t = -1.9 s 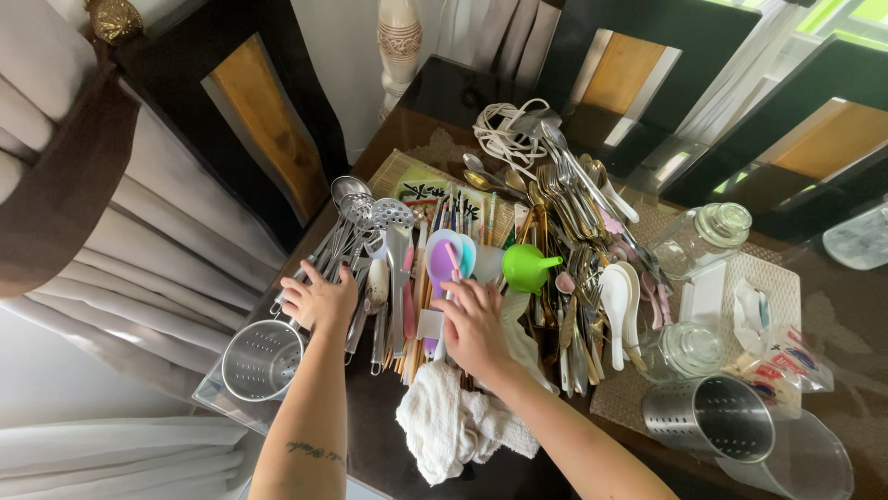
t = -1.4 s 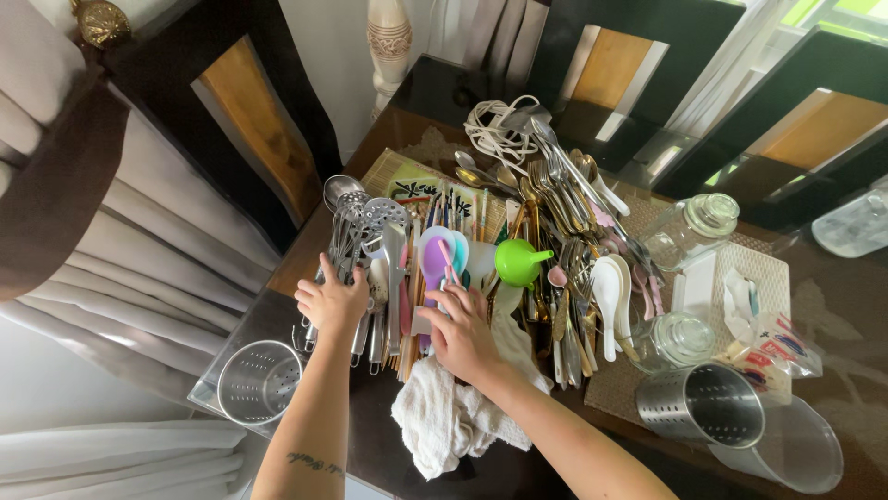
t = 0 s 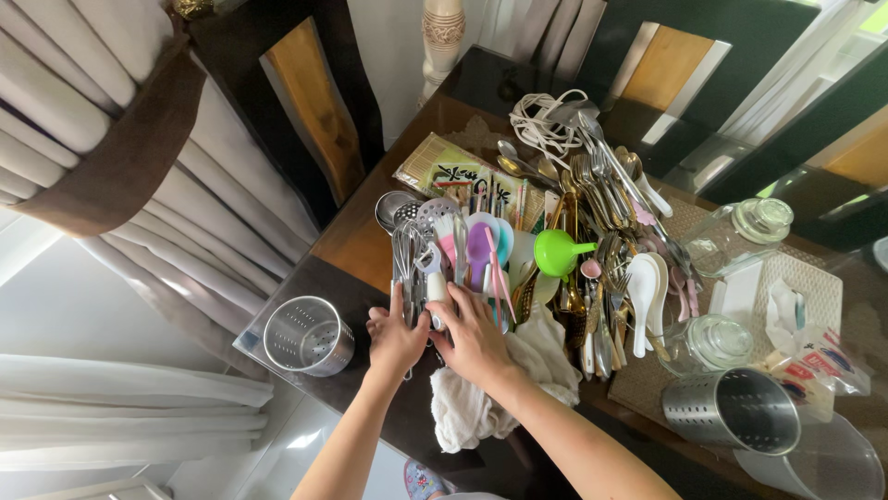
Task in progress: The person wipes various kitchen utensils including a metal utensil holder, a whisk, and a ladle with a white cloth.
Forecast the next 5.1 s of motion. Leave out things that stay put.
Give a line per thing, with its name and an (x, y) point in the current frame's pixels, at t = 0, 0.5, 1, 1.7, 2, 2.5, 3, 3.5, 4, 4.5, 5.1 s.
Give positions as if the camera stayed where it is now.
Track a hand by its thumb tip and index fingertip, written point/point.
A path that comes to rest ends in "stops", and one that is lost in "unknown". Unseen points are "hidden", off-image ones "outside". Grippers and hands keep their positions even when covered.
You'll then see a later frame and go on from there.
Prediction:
white cloth: (488, 389) (488, 389) (488, 389) (488, 389) (488, 389) (548, 381) (548, 379) (546, 334) (535, 336) (542, 361) (573, 331)
metal wire whisk: (411, 261) (411, 261) (409, 320) (481, 402) (526, 405) (611, 336) (620, 316) (725, 375) (723, 382) (667, 405) (703, 392)
white-handled peeler: (434, 279) (447, 303) (625, 267) (600, 299) (624, 322) stops
left hand: (428, 318)/(395, 285) (416, 338)/(395, 310) (414, 380)/(382, 346) (466, 429)/(446, 407) (497, 425)/(486, 421) (526, 383)/(543, 355) (551, 384)/(547, 335) (590, 442)/(594, 402) (594, 467)/(597, 420) (539, 424)/(542, 403) (575, 442)/(570, 447)
right hand: (434, 338)/(429, 304) (452, 337)/(453, 314) (594, 306)/(619, 288) (589, 341)/(597, 314) (551, 424)/(554, 379) (585, 451)/(580, 444) (590, 493)/(580, 412) (610, 397)/(594, 346) (608, 340)/(579, 360) (576, 427)/(555, 396) (648, 341)/(625, 324)

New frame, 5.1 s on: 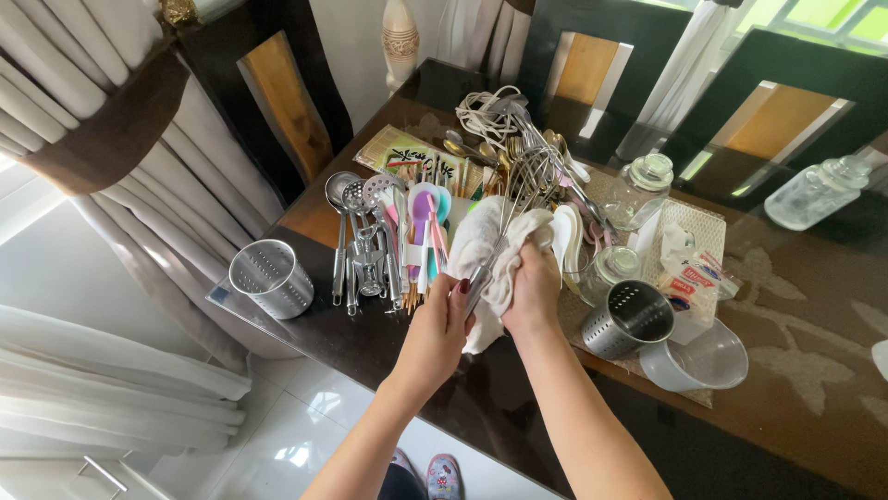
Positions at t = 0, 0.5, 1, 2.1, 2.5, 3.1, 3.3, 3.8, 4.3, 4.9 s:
white cloth: (497, 261) (545, 229) (516, 221) (524, 254) (521, 254) (471, 265) (468, 278) (474, 334) (443, 326) (444, 337)
metal wire whisk: (513, 208) (486, 224) (487, 260) (503, 257) (510, 240) (515, 216) (497, 224) (446, 257) (336, 233) (151, 207)
left hand: (464, 290)/(465, 302) (446, 292)/(462, 300) (478, 286)/(490, 294) (474, 301)/(483, 257) (491, 296)/(500, 257) (464, 286)/(476, 257) (461, 291)/(470, 258) (462, 247)/(445, 213) (330, 207)/(309, 187) (160, 175)/(99, 150)
right hand: (529, 235)/(514, 226) (599, 204)/(577, 180) (485, 212)/(519, 162) (576, 188)/(555, 191) (572, 188)/(540, 183) (495, 255)/(480, 245) (493, 259)/(476, 257) (479, 288)/(463, 294) (433, 303)/(422, 286) (416, 285)/(435, 269)

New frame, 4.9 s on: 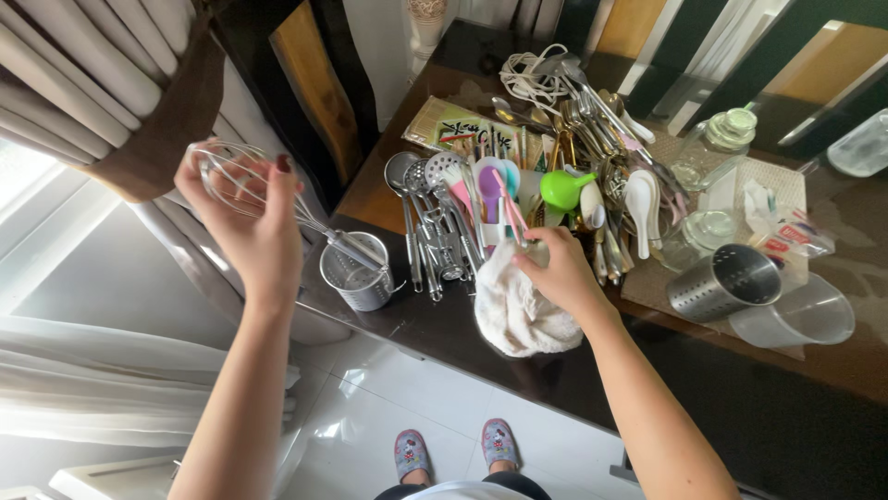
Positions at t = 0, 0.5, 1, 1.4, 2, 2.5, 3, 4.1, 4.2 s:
white cloth: (520, 308) (543, 296) (543, 296) (543, 296) (543, 296) (543, 296) (543, 296) (528, 294) (529, 301)
metal wire whisk: (277, 201) (314, 222) (353, 209) stops
large steel ladle: (405, 192) (405, 192) (405, 192) (405, 192) (405, 192) (388, 201) (406, 176) (420, 216) (439, 209)
left hand: (280, 166)/(217, 143) (333, 197)/(290, 169) (359, 222)/(317, 187) (355, 240)/(320, 201) (333, 257)/(311, 222) (329, 266)/(313, 233) (350, 261)/(337, 230) (481, 289)/(487, 290) (482, 291)/(492, 292)
right hand: (514, 259)/(528, 241) (442, 265)/(447, 252) (431, 271)/(436, 253) (411, 276)/(421, 263) (412, 259)/(413, 252) (415, 260)/(422, 249) (425, 243)/(437, 237) (523, 333)/(527, 301) (530, 336)/(534, 314)

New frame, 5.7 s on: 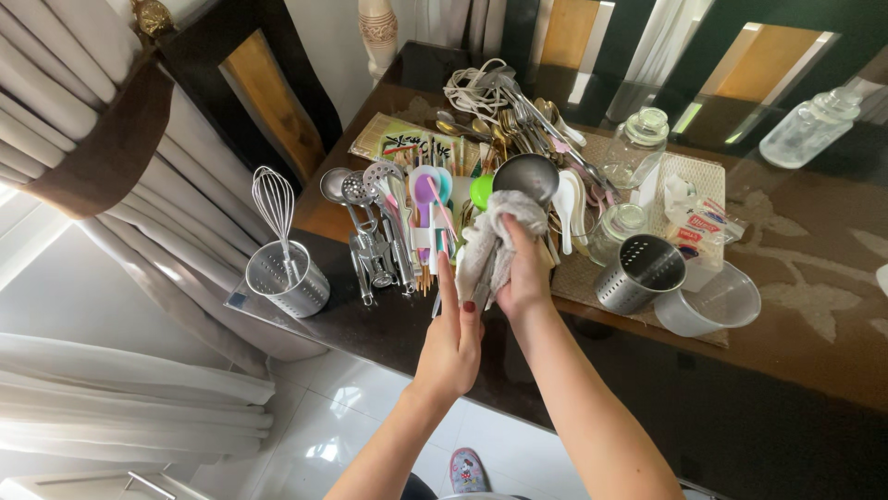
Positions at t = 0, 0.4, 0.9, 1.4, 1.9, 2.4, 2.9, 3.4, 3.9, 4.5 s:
white cloth: (493, 247) (488, 246) (476, 273) (480, 294) (453, 324) (453, 323) (481, 241) (472, 264) (483, 282) (472, 288)
large steel ladle: (519, 192) (507, 184) (499, 192) (481, 210) (390, 206) (371, 192) (441, 202) (441, 199) (430, 220) (411, 249)
left hand: (471, 301)/(434, 256) (465, 292)/(433, 248) (455, 269)/(447, 236) (459, 239)/(471, 244) (396, 219)/(418, 229) (398, 238)/(415, 230) (446, 268)/(440, 237) (442, 273)/(437, 242) (417, 285)/(415, 255) (412, 288)/(411, 265)
right hand: (510, 214)/(505, 204) (493, 214)/(481, 213) (468, 269)/(467, 245) (487, 261)/(469, 261) (439, 319)/(434, 295) (431, 331)/(430, 291) (517, 207)/(472, 202) (457, 217)/(457, 204) (479, 229)/(482, 196) (450, 237)/(430, 232)

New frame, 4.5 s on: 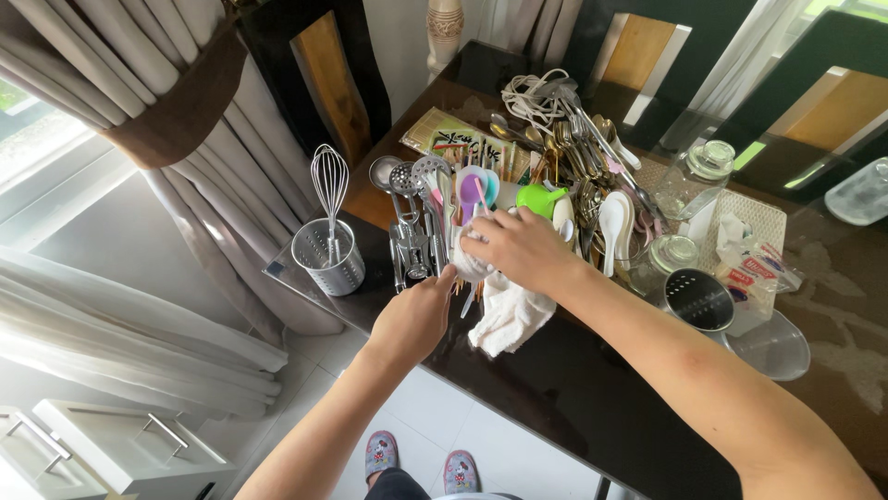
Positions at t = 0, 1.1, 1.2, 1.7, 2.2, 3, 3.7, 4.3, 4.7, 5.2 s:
white cloth: (506, 303) (506, 278) (505, 277) (496, 285) (477, 304) (448, 291) stops
large steel ladle: (465, 258) (493, 233) (492, 232) (452, 216) (234, 162) (193, 184) (253, 220) (266, 213) (257, 206) (257, 206)
left hand: (446, 294)/(448, 270) (475, 305)/(457, 256) (475, 307)/(461, 260) (440, 274)/(445, 251) (265, 213)/(270, 198) (229, 207)/(229, 197) (280, 233)/(284, 227) (296, 239)/(295, 228) (299, 250)/(264, 223) (348, 284)/(338, 254)
right hand: (491, 249)/(472, 241) (523, 225)/(514, 218) (524, 230)/(514, 223) (507, 238)/(495, 241) (464, 260)/(476, 243) (340, 272)/(339, 265) (325, 270)/(331, 263) (312, 268)/(327, 258) (314, 268)/(323, 246) (410, 275)/(413, 252)

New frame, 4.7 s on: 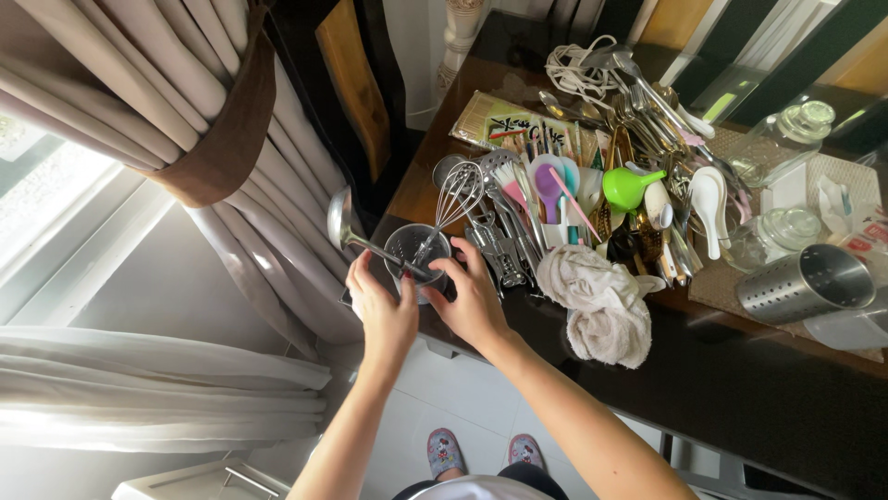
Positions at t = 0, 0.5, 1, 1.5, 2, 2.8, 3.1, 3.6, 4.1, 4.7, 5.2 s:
white cloth: (597, 303) (597, 303) (599, 298) (611, 307) (632, 311) (636, 313) (739, 266) (749, 268) (733, 259) (764, 249) (758, 250)
perforated steel skimmer: (501, 175) (501, 175) (501, 175) (501, 175) (501, 176) (553, 137) (656, 98) (697, 67) (715, 98) (719, 100) (677, 109)
left hand: (407, 272)/(363, 247) (483, 307)/(469, 275) (532, 286)/(525, 269) (538, 277)/(527, 257) (537, 264)/(512, 259) (581, 250)/(559, 230) (631, 242)/(622, 227) (647, 226)/(636, 210) (665, 255)/(657, 241) (652, 262)/(650, 247) (644, 268)/(640, 255)
right hand: (425, 290)/(434, 264) (526, 282)/(530, 256) (578, 303)/(588, 275) (598, 310)/(595, 277) (605, 352)/(612, 268) (633, 299)/(620, 278) (712, 221)/(642, 222) (733, 219)/(657, 210) (697, 195)/(666, 211) (700, 208)/(679, 212) (697, 239)/(682, 205)

